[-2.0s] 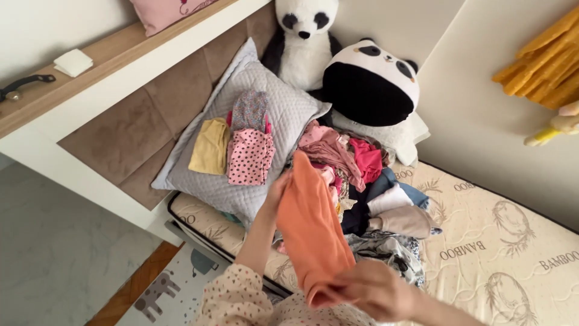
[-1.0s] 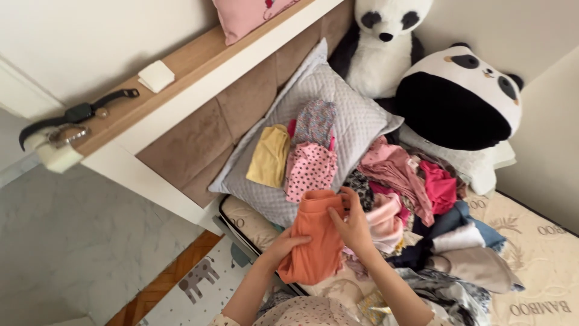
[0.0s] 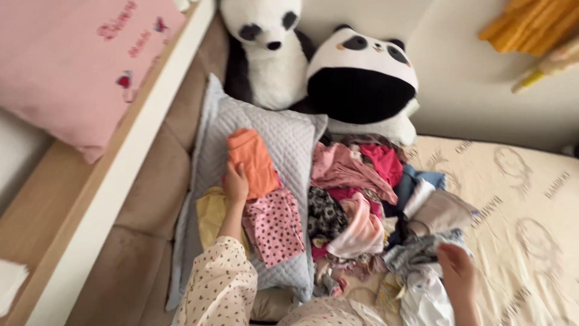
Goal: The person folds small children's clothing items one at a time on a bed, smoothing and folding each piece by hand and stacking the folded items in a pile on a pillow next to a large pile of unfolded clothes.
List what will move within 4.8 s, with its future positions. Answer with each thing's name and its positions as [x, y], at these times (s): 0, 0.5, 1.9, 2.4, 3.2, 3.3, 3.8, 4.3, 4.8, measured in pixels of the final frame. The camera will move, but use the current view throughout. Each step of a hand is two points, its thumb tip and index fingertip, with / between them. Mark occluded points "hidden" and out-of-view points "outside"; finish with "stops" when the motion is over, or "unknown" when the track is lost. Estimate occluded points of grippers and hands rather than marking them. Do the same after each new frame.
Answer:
pale pink floral ruffled top: hidden hidden [353, 150] [353, 148] [424, 142] [436, 158] [536, 267] [523, 243] [545, 255]
left hand: [243, 164]/[234, 162] [250, 191]/[228, 182] [271, 324]/[264, 314] [291, 276]/[285, 268] [372, 239]/[364, 224] [417, 230]/[403, 203] [570, 250]/[544, 213] [548, 243]/[529, 238] [524, 222]/[505, 219]
right hand: [440, 253]/[442, 246] [437, 254]/[438, 249] [378, 177]/[391, 171] [360, 154]/[359, 152] [457, 128]/[445, 119] [478, 146]/[468, 132] [569, 244]/[566, 210] outside outside

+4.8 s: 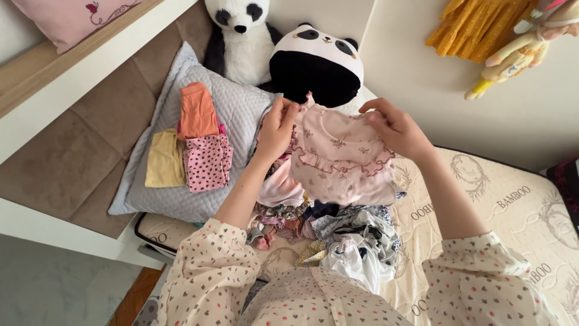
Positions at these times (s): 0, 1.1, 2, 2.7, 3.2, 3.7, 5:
pale pink floral ruffled top: [342, 154] [333, 131] [330, 175] [299, 148] [287, 180] [253, 196] [226, 99]
left hand: [296, 105]/[296, 111] [293, 95]/[292, 90] [347, 104]/[335, 64] [291, 171]/[287, 153] [252, 193]/[282, 190] [235, 173]/[268, 172] [213, 128]/[190, 125]
right hand: [372, 115]/[366, 109] [384, 97]/[386, 91] [355, 115]/[365, 101] [318, 87]/[318, 89] [323, 171]/[324, 162] [297, 189]/[291, 174] [256, 122]/[262, 120]

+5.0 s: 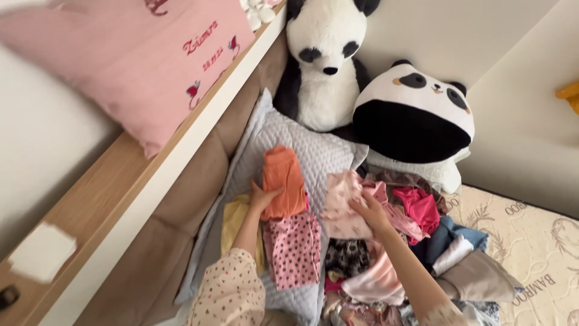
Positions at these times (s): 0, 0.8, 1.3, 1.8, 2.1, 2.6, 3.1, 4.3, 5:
pale pink floral ruffled top: [345, 205] [314, 171] [325, 170] stops
pale pink floral bloomers: hidden hidden hidden hidden hidden hidden hidden [401, 285] outside
left hand: [280, 186]/[249, 176] [268, 193]/[243, 183] [270, 211]/[250, 194] [284, 216]/[273, 200] [293, 212]/[285, 195] [313, 221]/[308, 204] [317, 223]/[316, 208] [413, 260]/[424, 266] outside/[425, 322]
right hand: [350, 201]/[352, 192] [311, 179]/[322, 164] [385, 197]/[382, 195] [380, 205]/[378, 203] [396, 205]/[398, 199] [382, 198]/[380, 195] [370, 192]/[372, 186] outside outside/[508, 323]

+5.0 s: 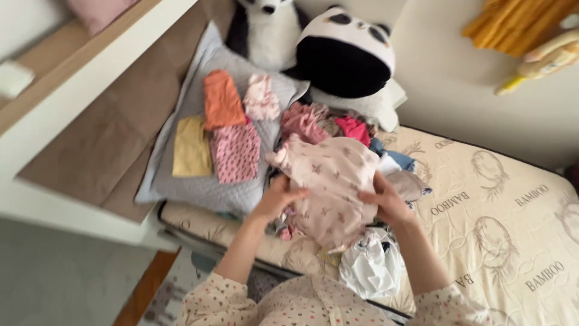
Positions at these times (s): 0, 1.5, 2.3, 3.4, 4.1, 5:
pale pink floral bloomers: [330, 188] [330, 186] [282, 83] [271, 95] [260, 98] [260, 98]
left hand: [307, 190]/[304, 171] [312, 206]/[316, 199] [260, 99]/[259, 93] [251, 123]/[242, 101] [230, 123]/[221, 115] [289, 179]/[291, 175]
right hand: [362, 194]/[360, 167] [349, 151]/[328, 157] [301, 104]/[301, 100] [262, 115]/[260, 98] [272, 115]/[269, 99] [335, 201]/[334, 198]

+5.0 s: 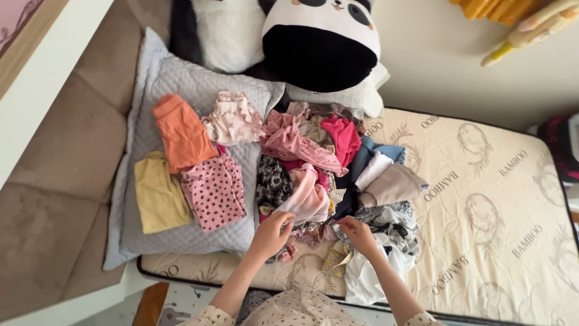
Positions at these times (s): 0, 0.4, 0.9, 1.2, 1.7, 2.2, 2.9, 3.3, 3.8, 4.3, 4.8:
orange pants: [184, 132] [184, 132] [184, 132] [184, 132] [184, 132] [184, 132] [184, 132] [181, 124] [177, 136] [176, 114] [186, 101]
pink polka-dot pants: [214, 191] [214, 191] [214, 191] [214, 191] [261, 157] [223, 152] [206, 204] stops
light pink shorts with black lettering: hidden hidden hidden hidden [233, 185] [217, 236] [196, 271] [200, 257] [196, 245] [185, 246] [161, 201]
hot pink shorts: [221, 150] hidden hidden hidden hidden hidden hidden [202, 162] [194, 156] [186, 151] [180, 145]
gray floral pants: hidden hidden hidden hidden hidden hidden hidden [194, 158] [193, 152] [192, 146] [188, 113]
left hand: [291, 225]/[292, 217] [265, 238]/[265, 232] [244, 228]/[234, 217] [233, 217]/[226, 218] [235, 201]/[239, 203] [205, 239]/[207, 236] [187, 286]/[187, 282] [190, 271]/[191, 266] [185, 261]/[187, 255] [172, 259]/[174, 252] [149, 205]/[154, 195]
right hand: [341, 226]/[339, 222] [295, 196]/[292, 192] [199, 166]/[184, 161] [233, 218]/[214, 201] [278, 136]/[276, 142] [250, 169]/[241, 164] [211, 165]/[187, 154] [203, 150]/[182, 137] [204, 155]/[186, 149] [200, 142]/[190, 129] [201, 126]/[200, 119]

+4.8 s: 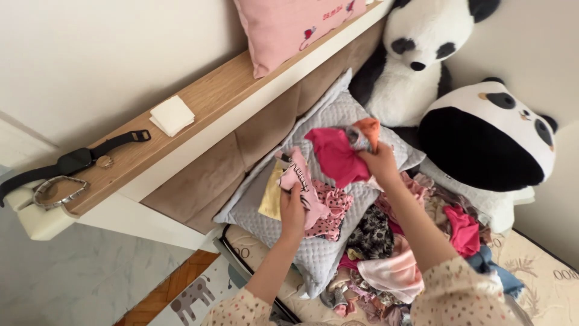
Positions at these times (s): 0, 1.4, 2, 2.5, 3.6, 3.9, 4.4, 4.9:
orange pants: [368, 131] [346, 114] [332, 149] [329, 156] stops
light pink shorts with black lettering: [303, 187] [307, 211] [304, 213] [299, 212] [392, 163] [390, 150] [396, 149] [396, 149]
hot pink shorts: [338, 157] [320, 196] [320, 200] [319, 189] [383, 197] [364, 172] [365, 173] [357, 169]
gray floral pants: [356, 139] [324, 143] [313, 174] hidden hidden hidden [307, 184] hidden
left hand: [296, 185]/[299, 180] [293, 209]/[289, 199] [288, 219]/[286, 212] [288, 216]/[288, 213] [371, 192]/[372, 185] [357, 163]/[354, 158] [356, 161]/[347, 144] [350, 189]/[345, 170]
right hand: [359, 153]/[360, 147] [340, 135]/[343, 137] [326, 175]/[320, 162] [331, 188]/[331, 182] [390, 262]/[391, 247] [421, 279]/[424, 268] [426, 280]/[431, 269] [424, 258]/[426, 253]

